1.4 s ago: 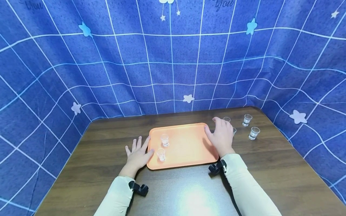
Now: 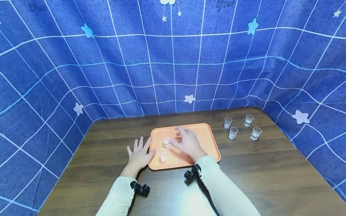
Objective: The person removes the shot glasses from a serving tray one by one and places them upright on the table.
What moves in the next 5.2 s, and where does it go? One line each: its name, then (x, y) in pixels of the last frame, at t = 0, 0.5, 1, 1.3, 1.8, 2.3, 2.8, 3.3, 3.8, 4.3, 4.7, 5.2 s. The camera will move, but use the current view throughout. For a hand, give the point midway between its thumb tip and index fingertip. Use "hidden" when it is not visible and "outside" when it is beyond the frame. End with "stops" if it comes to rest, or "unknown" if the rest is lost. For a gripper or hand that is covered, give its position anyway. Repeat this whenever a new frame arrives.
clear shot glass: (167, 141) (167, 140) (166, 140) (166, 140) (167, 140) (169, 140) (175, 140) (185, 140) (200, 139) (215, 140) (227, 143) (240, 143)
right hand: (169, 135) (164, 138) (161, 139) (161, 139) (162, 139) (163, 139) (169, 139) (180, 139) (194, 138) (210, 139) (222, 140) (235, 141)

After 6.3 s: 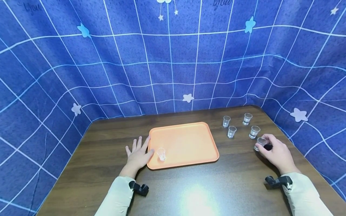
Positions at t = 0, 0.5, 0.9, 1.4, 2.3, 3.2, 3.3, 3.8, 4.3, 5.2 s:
clear shot glass: (161, 154) (161, 154) (161, 154) (161, 154) (161, 154) (162, 154) (162, 154) (163, 153) (178, 145) (213, 140)
right hand: (256, 141) (258, 142) (257, 140) (239, 135) (185, 138) (157, 153) (157, 153) (158, 152) (173, 145) (210, 139)

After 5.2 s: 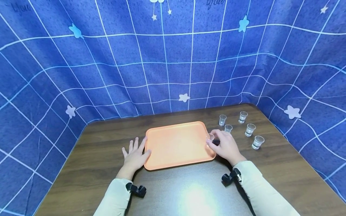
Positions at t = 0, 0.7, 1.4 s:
clear shot glass: (210, 139) (224, 143) (232, 143)
right hand: (206, 138) (221, 141) (228, 141)

